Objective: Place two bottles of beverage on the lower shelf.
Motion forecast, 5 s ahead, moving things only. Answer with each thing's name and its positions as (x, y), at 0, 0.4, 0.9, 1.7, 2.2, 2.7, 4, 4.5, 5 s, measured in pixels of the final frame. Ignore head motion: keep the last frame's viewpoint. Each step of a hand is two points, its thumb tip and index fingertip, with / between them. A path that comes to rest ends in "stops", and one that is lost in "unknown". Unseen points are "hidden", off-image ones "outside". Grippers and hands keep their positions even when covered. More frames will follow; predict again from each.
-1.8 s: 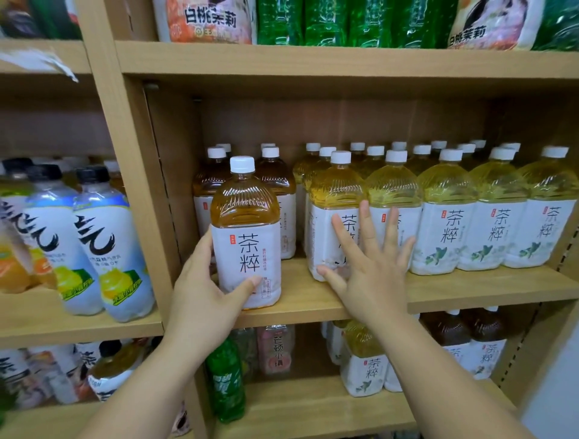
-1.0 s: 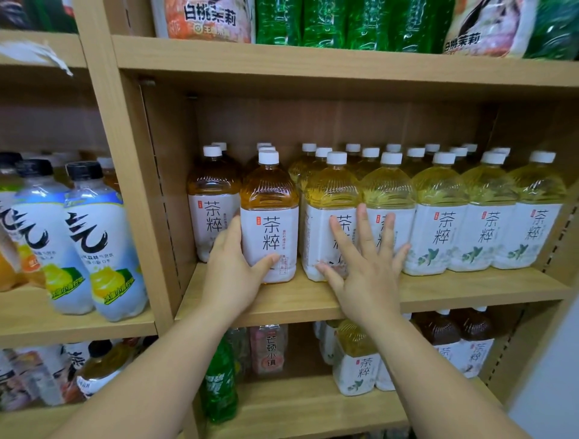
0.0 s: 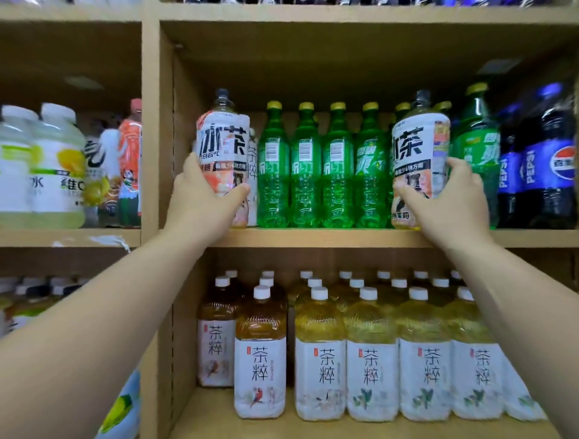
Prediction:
peach iced tea bottle with black cap: (223, 161) (228, 159) (234, 146) outside outside outside outside outside outside
peach iced tea bottle with black cap: (420, 163) (396, 163) (379, 154) (255, 338) outside outside outside outside outside
left hand: (247, 183)/(207, 156) (251, 181)/(216, 161) (254, 172)/(224, 140) outside outside outside outside outside outside
right hand: (396, 184)/(438, 164) (377, 188)/(416, 159) (364, 161)/(398, 147) outside/(263, 320) outside outside outside outside outside

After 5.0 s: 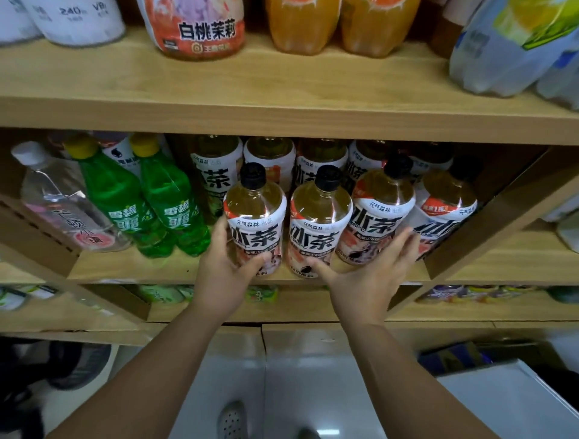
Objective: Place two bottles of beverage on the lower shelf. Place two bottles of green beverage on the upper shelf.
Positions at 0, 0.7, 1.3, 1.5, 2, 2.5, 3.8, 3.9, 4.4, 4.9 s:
peach iced tea bottle with black cap: (256, 222) (267, 209) (269, 214) stops
peach iced tea bottle with black cap: (318, 223) (323, 209) (322, 215) stops
green Sprite bottle with yellow cap: (120, 199) (120, 199) (120, 199) (120, 199) (121, 200) (110, 227) outside outside hidden hidden
green Sprite bottle with yellow cap: (172, 196) (172, 196) (172, 196) (172, 196) (173, 202) (170, 228) outside outside hidden hidden
left hand: (269, 254)/(241, 212) (278, 241)/(257, 208) (151, 264)/(111, 234) (123, 245)/(81, 215) (150, 221)/(121, 203) (138, 249)/(129, 214) outside outside unknown
right hand: (309, 256)/(403, 226) (316, 243)/(403, 222) (228, 270)/(254, 229) (179, 254)/(211, 211) (166, 226)/(197, 203) (168, 255)/(198, 223) outside outside unknown

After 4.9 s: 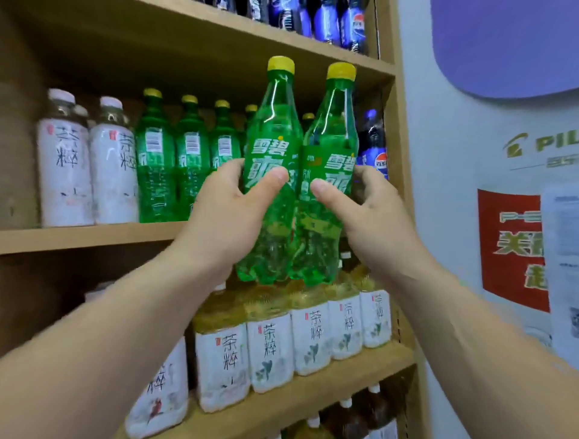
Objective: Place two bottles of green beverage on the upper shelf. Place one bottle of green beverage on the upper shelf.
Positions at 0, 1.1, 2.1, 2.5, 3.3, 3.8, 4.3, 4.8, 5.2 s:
green Sprite bottle with yellow cap: (271, 172) (263, 150) (284, 156) (285, 156) stops
green Sprite bottle with yellow cap: (326, 177) (321, 152) (316, 155) (310, 159) stops
left hand: (285, 164)/(268, 164) (276, 147)/(235, 138) (294, 172)/(259, 152) (295, 182)/(265, 151) (270, 230)/(255, 203) outside outside outside outside
right hand: (313, 178)/(333, 164) (315, 155)/(335, 141) (318, 183)/(352, 151) (314, 185)/(349, 153) (320, 224)/(331, 191) outside outside outside outside

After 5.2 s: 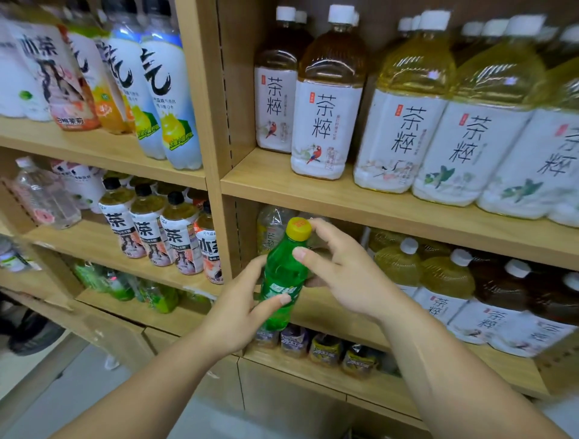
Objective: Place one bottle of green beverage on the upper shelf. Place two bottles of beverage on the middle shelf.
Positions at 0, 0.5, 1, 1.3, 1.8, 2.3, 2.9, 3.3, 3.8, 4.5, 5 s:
green Sprite bottle with yellow cap: (284, 274) (451, 139) hidden hidden outside outside hidden hidden hidden hidden hidden
pale blue lemon sparkling water bottle: (136, 81) (136, 81) (136, 81) (136, 81) (136, 81) (136, 81) (136, 81) (136, 81) (136, 81) (148, 85) (136, 87)
left hand: (290, 292)/(283, 253) (430, 150)/(415, 116) unknown
right hand: (297, 247)/(289, 234) (488, 11)/(460, 2) unknown

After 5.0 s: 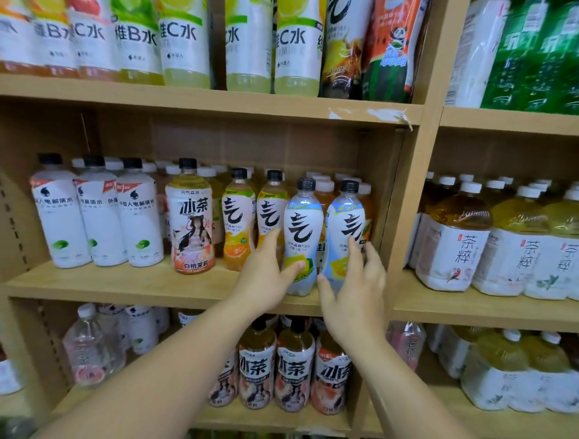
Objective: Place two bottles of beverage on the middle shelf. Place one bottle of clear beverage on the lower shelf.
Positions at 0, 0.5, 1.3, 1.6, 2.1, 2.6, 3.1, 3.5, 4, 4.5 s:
pale blue lemon sparkling water bottle: (344, 237) (340, 259) stops
peach iced tea bottle with black cap: (191, 218) (192, 218) (186, 227) (151, 247) (129, 364) (163, 362) (182, 350) stops
clear bottle with pink label: (92, 347) (92, 347) (92, 347) (92, 347) (92, 347) (92, 347) (92, 347) (92, 347) (89, 340) (89, 359)
left hand: (303, 260)/(286, 223) (195, 235)/(170, 208) (178, 243)/(175, 221) (132, 274)/(138, 238) (122, 391)/(127, 345) (162, 385)/(157, 351) (181, 373)/(174, 354) (109, 367)/(93, 342) (79, 365)/(66, 336) (66, 384)/(67, 352)
right hand: (323, 275)/(351, 238) (216, 241)/(225, 213) (182, 227)/(203, 200) (142, 257)/(170, 221) (130, 379)/(153, 332) (201, 368)/(226, 337) (216, 371)/(234, 344) (140, 366)/(158, 339) (82, 341)/(101, 314) (84, 365)/(100, 336)

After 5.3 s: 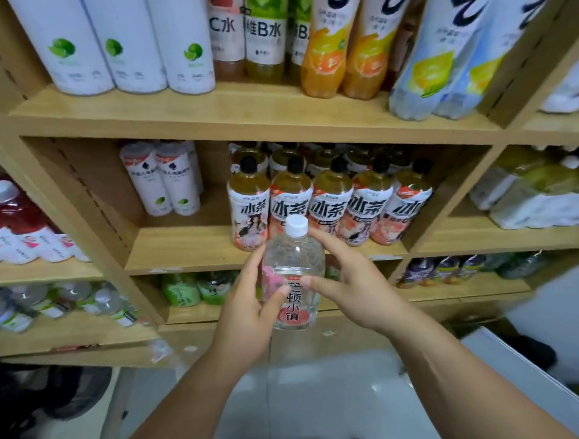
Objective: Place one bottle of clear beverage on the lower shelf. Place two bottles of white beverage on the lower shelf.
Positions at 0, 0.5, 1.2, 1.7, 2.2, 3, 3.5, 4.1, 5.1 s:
clear bottle with pink label: (293, 273) (479, 279) (518, 230) (480, 211) (465, 204) (464, 202) (464, 202) hidden hidden
left hand: (285, 286)/(267, 240) (475, 287)/(462, 244) (521, 239)/(508, 206) (487, 218)/(472, 192) (479, 208)/(458, 191) (473, 250)/(455, 229) (333, 288)/(297, 258) (190, 170)/(146, 117) outside
right hand: (298, 277)/(301, 222) (496, 283)/(493, 237) (544, 236)/(540, 197) (501, 213)/(499, 185) (489, 205)/(488, 183) (499, 229)/(491, 206) (378, 271)/(358, 243) (234, 128)/(232, 104) (166, 16)/outside

